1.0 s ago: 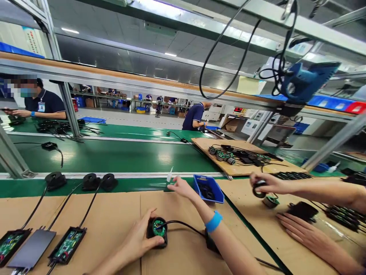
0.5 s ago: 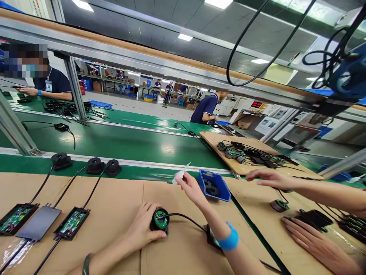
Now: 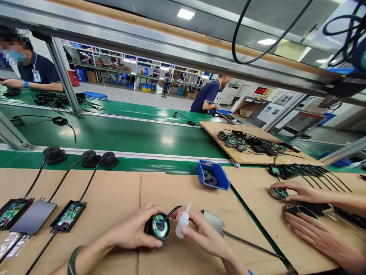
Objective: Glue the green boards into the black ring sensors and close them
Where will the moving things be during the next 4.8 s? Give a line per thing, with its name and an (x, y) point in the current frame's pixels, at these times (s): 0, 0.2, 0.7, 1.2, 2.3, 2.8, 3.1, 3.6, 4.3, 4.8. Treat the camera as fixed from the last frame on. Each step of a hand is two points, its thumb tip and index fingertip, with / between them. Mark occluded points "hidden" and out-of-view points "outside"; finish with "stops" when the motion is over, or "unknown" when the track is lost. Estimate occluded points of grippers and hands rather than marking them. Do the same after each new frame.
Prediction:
black ring sensor with cable and box: (158, 228) (160, 233) (154, 221) stops
small white glue bottle: (182, 223) (179, 220) (194, 228) (194, 229) (175, 237) (173, 235) (173, 234) (171, 230) (181, 228) (195, 223)
left hand: (163, 250)/(169, 221) (166, 233)/(169, 225) (158, 216)/(162, 218) (158, 220)/(161, 218) (158, 220)/(158, 222) (158, 221)/(158, 223) (159, 221)/(159, 223) (158, 221)/(158, 223) (159, 220)/(158, 222) (158, 218)/(158, 221)
right hand: (181, 227)/(175, 221) (177, 226)/(172, 221) (199, 222)/(185, 218) (202, 219)/(195, 217) (172, 241)/(170, 226) (171, 240)/(168, 225) (170, 238)/(167, 224) (169, 234)/(166, 222) (178, 229)/(176, 220) (192, 222)/(192, 217)

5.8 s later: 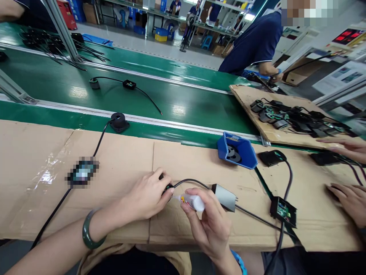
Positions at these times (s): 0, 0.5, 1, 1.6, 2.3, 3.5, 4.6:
black ring sensor with cable and box: (166, 186) (166, 186) (166, 186) (172, 198) (174, 204) (171, 195) (170, 180)
small white glue bottle: (193, 202) (190, 201) (190, 208) (226, 202) (206, 213) (238, 199) (193, 127)
left hand: (172, 188)/(170, 189) (172, 188)/(170, 190) (172, 187)/(170, 190) (182, 226)/(180, 192) (183, 239)/(182, 195) (180, 217)/(179, 189) (169, 188)/(174, 173)
right hand: (186, 203)/(186, 193) (185, 202)/(184, 192) (184, 207)/(184, 197) (227, 203)/(224, 193) (201, 210)/(205, 203) (235, 197)/(238, 192) (187, 167)/(185, 173)

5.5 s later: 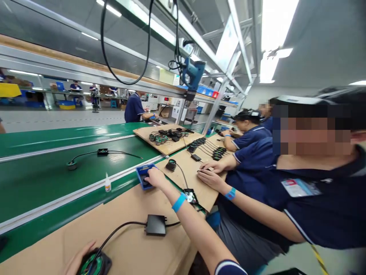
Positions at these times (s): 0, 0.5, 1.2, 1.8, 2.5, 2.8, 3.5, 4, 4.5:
black ring sensor with cable and box: hidden hidden (94, 273) (97, 267) (97, 267) (97, 266) (100, 265) (95, 273) (96, 274)
black ring-shaped cover: hidden (125, 205) (91, 272) (95, 267) (96, 267) (96, 267) (98, 265) (94, 271) (97, 272)
right hand: (142, 176)/(144, 173) (124, 200)/(128, 199) (110, 246)/(102, 254) (107, 245)/(100, 259) (107, 246)/(101, 258) (107, 246)/(102, 258) (111, 243)/(103, 253) (104, 264)/(101, 256) (101, 272)/(102, 256)

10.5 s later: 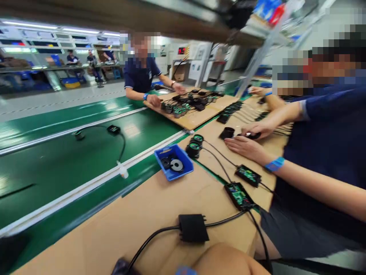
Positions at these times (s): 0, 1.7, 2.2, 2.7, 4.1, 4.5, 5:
black ring sensor with cable and box: (193, 150) (193, 150) (193, 150) (193, 150) (193, 150) (191, 142) (189, 147)

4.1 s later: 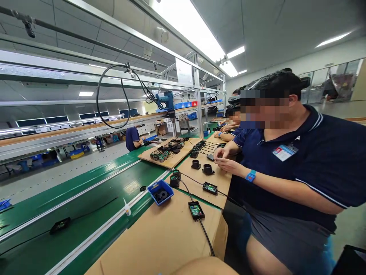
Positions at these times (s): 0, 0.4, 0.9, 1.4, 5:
black ring sensor with cable and box: (174, 181) (172, 177) (176, 183) (172, 190) outside

